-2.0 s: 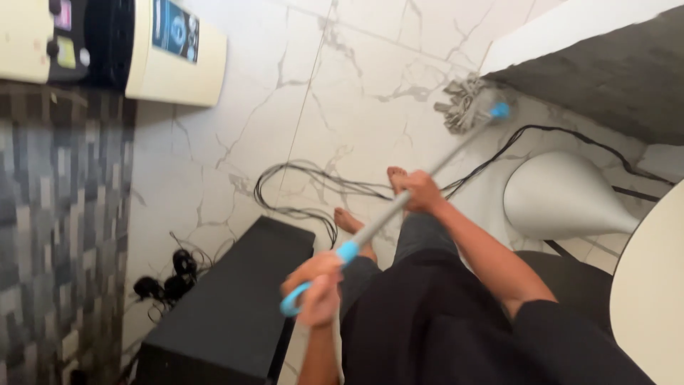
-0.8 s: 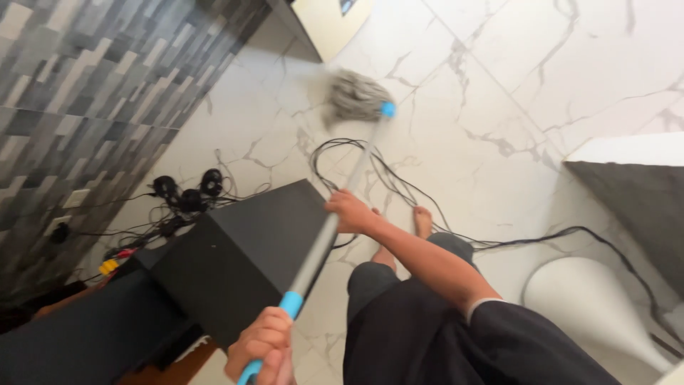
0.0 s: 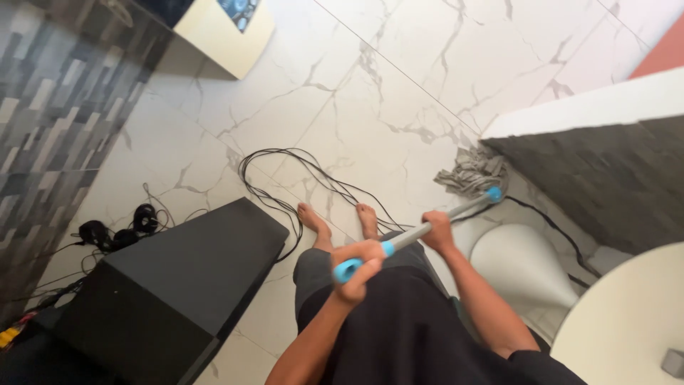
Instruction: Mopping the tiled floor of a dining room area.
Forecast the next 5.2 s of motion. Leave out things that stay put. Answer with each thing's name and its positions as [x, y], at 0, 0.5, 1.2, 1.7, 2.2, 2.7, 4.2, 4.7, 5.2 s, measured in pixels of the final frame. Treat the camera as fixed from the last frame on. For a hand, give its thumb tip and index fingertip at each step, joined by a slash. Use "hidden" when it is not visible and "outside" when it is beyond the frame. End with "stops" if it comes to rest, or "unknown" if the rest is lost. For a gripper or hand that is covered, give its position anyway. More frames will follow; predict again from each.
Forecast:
string mop with grey and blue handle: [438, 221] [210, 192] [64, 195] [27, 201] [58, 160] [45, 207] [146, 167] [290, 216] [450, 286]
left hand: [372, 265]/[373, 266] [162, 370]/[158, 376] [27, 304]/[22, 309] [12, 240]/[10, 248] outside outside [99, 295]/[91, 299] outside outside
right hand: [417, 226]/[424, 225] [229, 234]/[231, 221] [136, 196]/[128, 190] [120, 212]/[109, 212] [154, 187]/[144, 188] [140, 221]/[134, 213] [203, 183]/[200, 179] [291, 229]/[296, 225] [413, 280]/[420, 276]

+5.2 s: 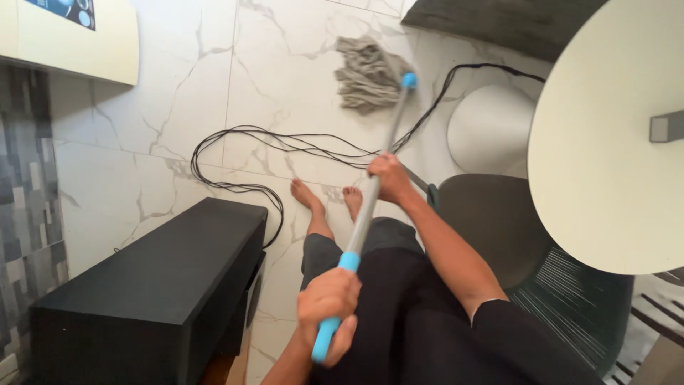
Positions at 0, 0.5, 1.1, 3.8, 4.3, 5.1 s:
string mop with grey and blue handle: [382, 165] [444, 145] [391, 84] [381, 188] [301, 240] [282, 199]
long black cable bundle: [315, 147] [315, 147] [315, 147] [315, 147] [315, 147] [260, 67]
left hand: [351, 318]/[345, 316] [391, 281]/[389, 280] [292, 147]/[298, 141] [241, 352]/[250, 313] outside [300, 364]/[297, 363]
right hand: [369, 186]/[373, 179] [429, 163]/[430, 158] [377, 118]/[381, 112] [344, 208]/[351, 204] [283, 249]/[290, 243] [295, 206]/[296, 204]

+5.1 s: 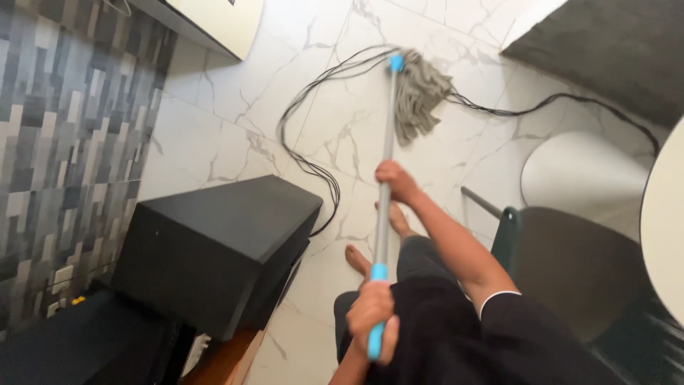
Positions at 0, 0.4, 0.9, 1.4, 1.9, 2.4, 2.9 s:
string mop with grey and blue handle: [387, 166] [368, 155] [317, 284] [299, 225] [303, 207] [346, 291] [400, 204]
long black cable bundle: [374, 56] [397, 5] [354, 60] stops
left hand: [389, 317]/[386, 315] [355, 298]/[354, 291] outside [392, 360]/[379, 365] [399, 348]/[391, 345] outside [387, 359]/[383, 358]
right hand: [379, 185]/[382, 183] [358, 171]/[358, 168] [316, 303]/[314, 300] [313, 235]/[313, 233] [318, 218]/[314, 216] [349, 297]/[348, 295] [398, 209]/[399, 207]

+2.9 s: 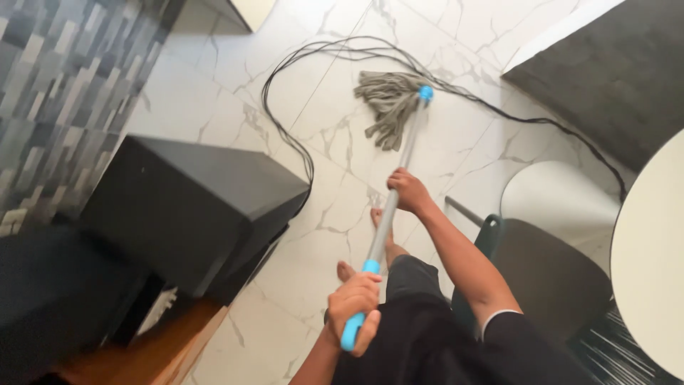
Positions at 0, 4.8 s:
string mop with grey and blue handle: [400, 180] outside
left hand: [373, 313]/[369, 312] outside
right hand: [392, 194]/[393, 192] outside

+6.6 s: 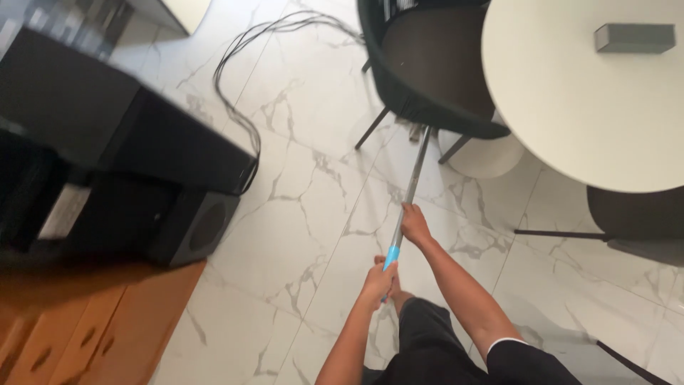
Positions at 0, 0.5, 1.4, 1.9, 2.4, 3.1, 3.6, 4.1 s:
string mop with grey and blue handle: [413, 187] [340, 345] [414, 207] [360, 321] outside [389, 231] [292, 380] [284, 327]
right hand: [405, 211]/[402, 203] outside [417, 326]/[413, 295] outside/[333, 372] outside [381, 288]/[377, 261] outside outside

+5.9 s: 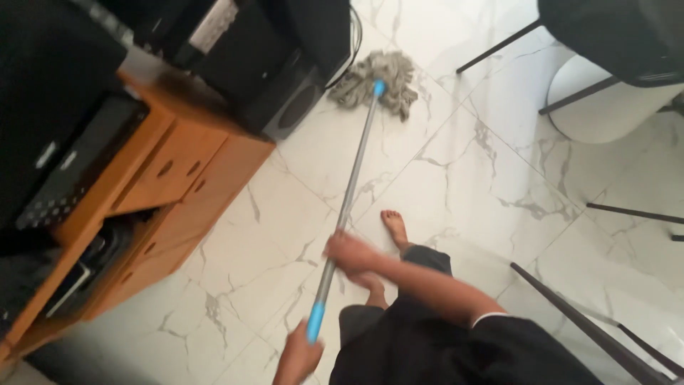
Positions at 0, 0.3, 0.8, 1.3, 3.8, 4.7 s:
string mop with grey and blue handle: [351, 192] [387, 127] [333, 251] [388, 254] [527, 216] [657, 201]
left hand: [318, 343]/[306, 319] [357, 261]/[349, 253] unknown
right hand: [336, 262]/[329, 257] [368, 195]/[367, 192] [296, 342]/[296, 337] [348, 323]/[349, 316] [481, 224]/[478, 212] [614, 193]/[623, 190]

